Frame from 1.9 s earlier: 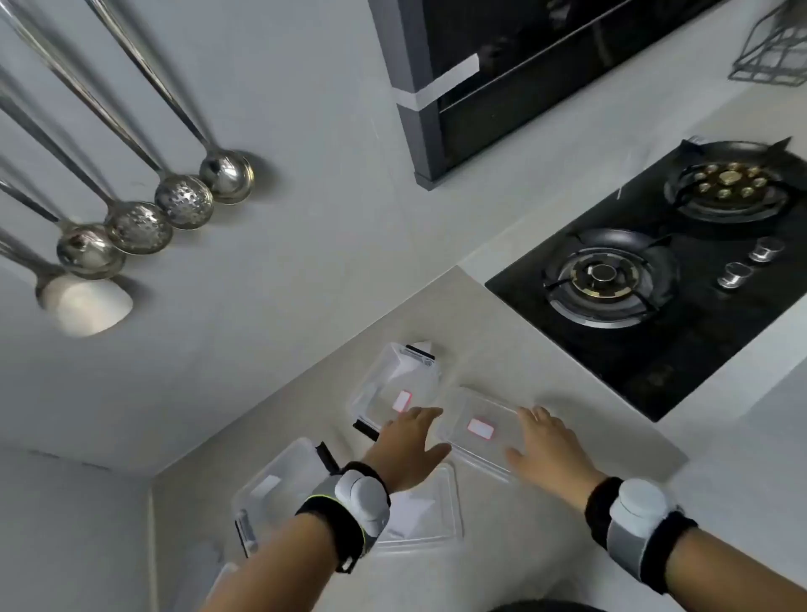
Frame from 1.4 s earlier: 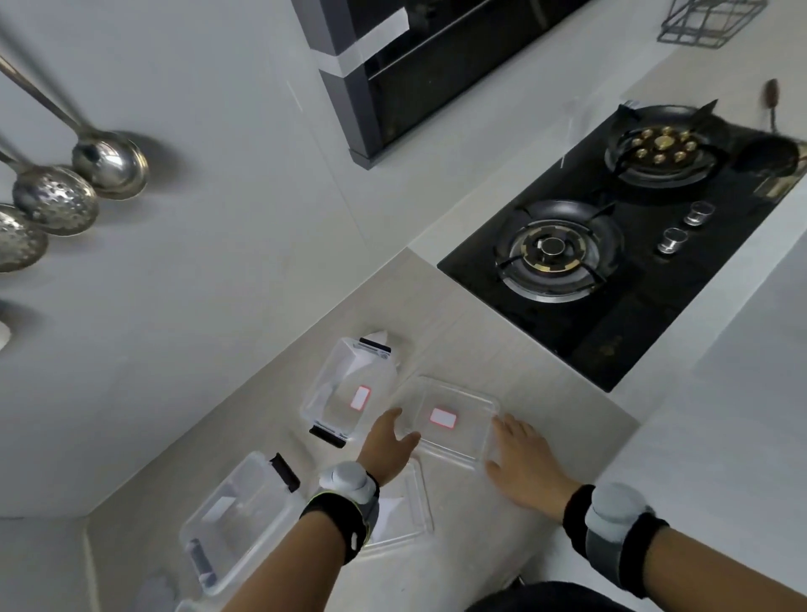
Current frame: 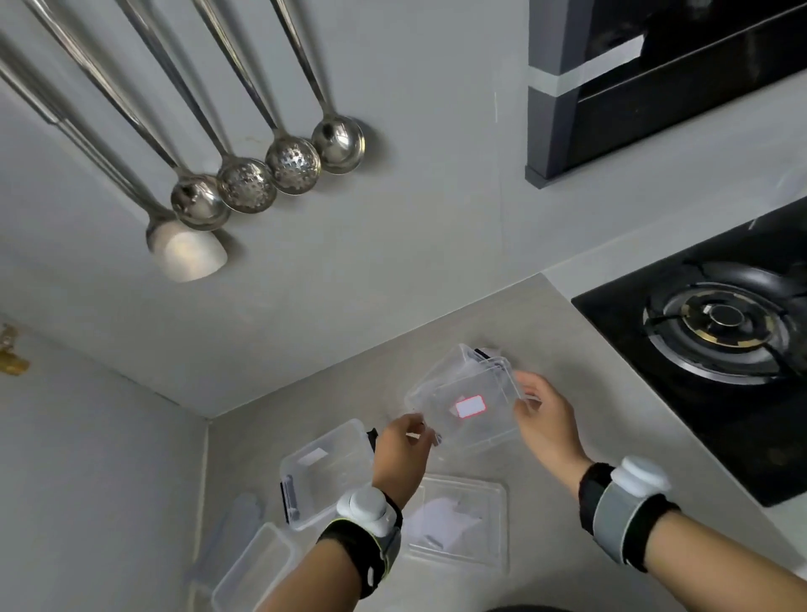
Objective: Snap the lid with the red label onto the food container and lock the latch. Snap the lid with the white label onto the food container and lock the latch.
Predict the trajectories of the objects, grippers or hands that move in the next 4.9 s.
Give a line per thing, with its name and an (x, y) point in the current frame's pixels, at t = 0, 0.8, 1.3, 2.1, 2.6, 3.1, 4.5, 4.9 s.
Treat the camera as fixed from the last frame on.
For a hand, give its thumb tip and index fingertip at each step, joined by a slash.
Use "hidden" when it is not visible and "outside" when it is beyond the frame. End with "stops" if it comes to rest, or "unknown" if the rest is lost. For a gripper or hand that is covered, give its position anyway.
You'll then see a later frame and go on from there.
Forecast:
clear lid with red label: (467, 408) (449, 389) (449, 389) (448, 386) (398, 358) (384, 343) stops
clear black-latched container with red label: (451, 389) (451, 389) (453, 397) (452, 395) (402, 366) (388, 351) stops
left hand: (428, 432)/(433, 430) (423, 425)/(433, 438) (428, 420)/(404, 415) (436, 423)/(424, 414) (398, 391)/(378, 373) (375, 377)/(359, 358) (423, 530)/(398, 492) (403, 536)/(388, 509)
right hand: (520, 407)/(511, 381) (470, 381)/(472, 359) (464, 378)/(478, 351) (463, 378)/(477, 362) (423, 372)/(430, 344) (406, 357)/(413, 328) (501, 515)/(506, 504) (488, 506)/(490, 506)

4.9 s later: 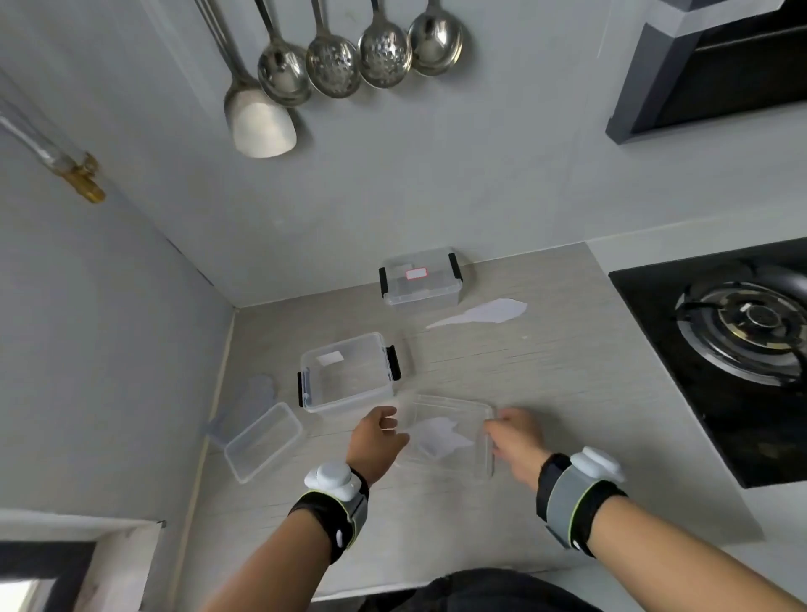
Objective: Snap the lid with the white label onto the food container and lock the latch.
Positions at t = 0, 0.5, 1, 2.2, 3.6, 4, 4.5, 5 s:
large clear lid: (441, 435) (405, 406) (346, 374) (348, 367) (391, 299) (411, 267) (412, 248) (409, 250)
clear black-latched container with white label: (348, 374) (348, 374) (348, 374) (348, 374) (393, 306) (413, 274) (414, 256) (412, 260)
left hand: (405, 436)/(395, 413) (366, 417)/(359, 399) (310, 404)/(299, 390) (315, 386)/(303, 372) (369, 339)/(349, 309) (385, 308)/(382, 286) (384, 277)/(385, 260) (332, 323)/(320, 301)
right hand: (487, 431)/(489, 431) (461, 401)/(456, 399) (384, 378)/(377, 362) (377, 367)/(389, 345) (427, 312)/(433, 288) (449, 274)/(453, 256) (444, 247)/(451, 234) (432, 298)/(449, 297)

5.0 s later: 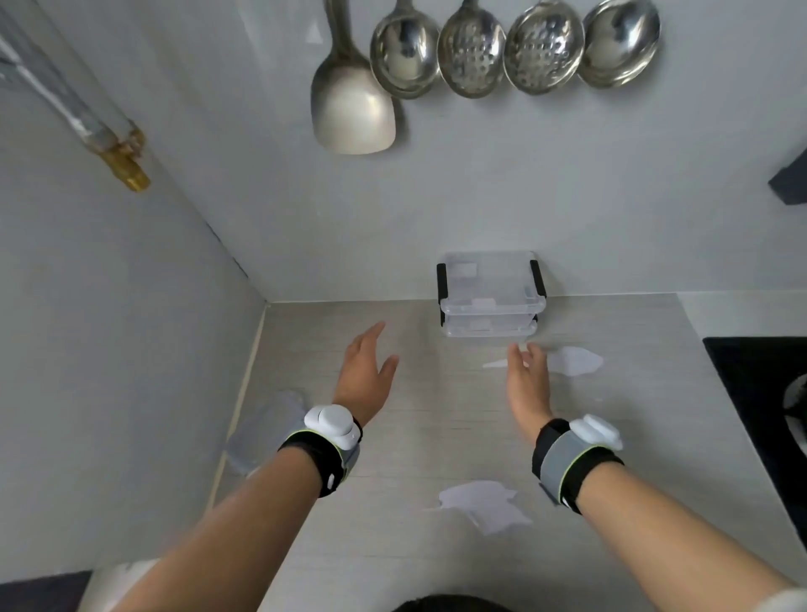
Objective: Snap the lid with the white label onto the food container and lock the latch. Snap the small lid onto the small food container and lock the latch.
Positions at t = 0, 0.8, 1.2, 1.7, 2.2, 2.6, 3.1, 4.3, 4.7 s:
small bluish lid: (265, 429) (265, 429) (270, 426) (272, 421) (270, 424) (278, 421) (297, 461) (310, 458) (311, 465)
left hand: (393, 356)/(380, 325) (226, 499)/(218, 477) (228, 489)/(232, 459) (238, 457)/(239, 457) (228, 463)/(234, 455) (223, 466)/(215, 453) (242, 495)/(232, 490) (256, 497)/(249, 490) (248, 492)/(245, 497)
right hand: (513, 346)/(526, 343) (317, 421)/(328, 415) (293, 420)/(291, 424) (287, 418)/(297, 408) (277, 412)/(271, 409) (293, 415)/(296, 393) (313, 447)/(310, 444) (329, 443)/(332, 434) (331, 443)/(332, 442)

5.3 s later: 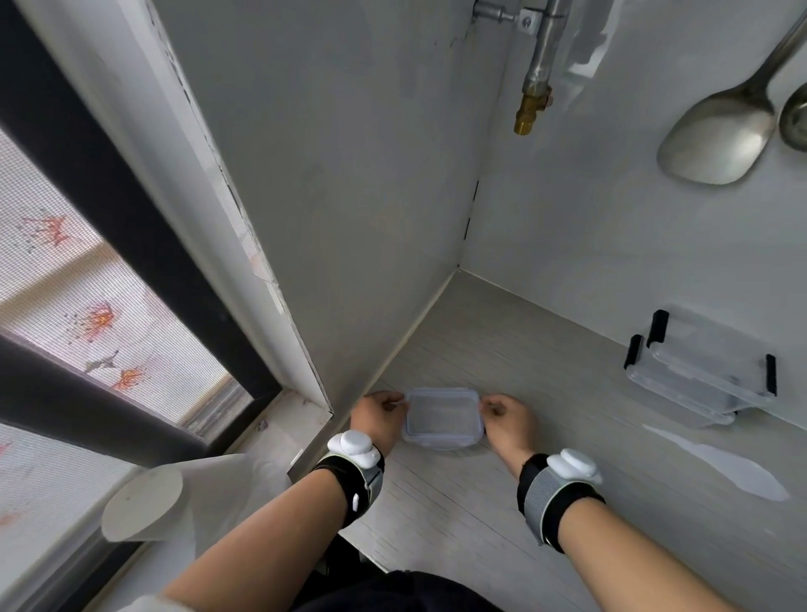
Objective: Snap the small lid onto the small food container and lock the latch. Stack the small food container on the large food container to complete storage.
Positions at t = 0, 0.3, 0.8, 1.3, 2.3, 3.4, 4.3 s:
small bluish lid: (443, 415) (441, 416) (440, 416) (441, 418) (443, 419) (584, 490) (766, 364)
small clear container: (443, 425) (443, 425) (443, 425) (443, 425) (444, 429) (564, 492) (718, 367)
left hand: (407, 401)/(405, 397) (405, 403)/(404, 399) (408, 400)/(409, 394) (408, 395)/(408, 405) (440, 457)/(433, 393) (560, 514)/(558, 439) (732, 387)/(770, 338)
right hand: (482, 408)/(478, 407) (479, 409)/(475, 408) (479, 406)/(474, 403) (474, 408)/(475, 410) (442, 448)/(454, 393) (595, 534)/(621, 489) (768, 404)/(798, 377)

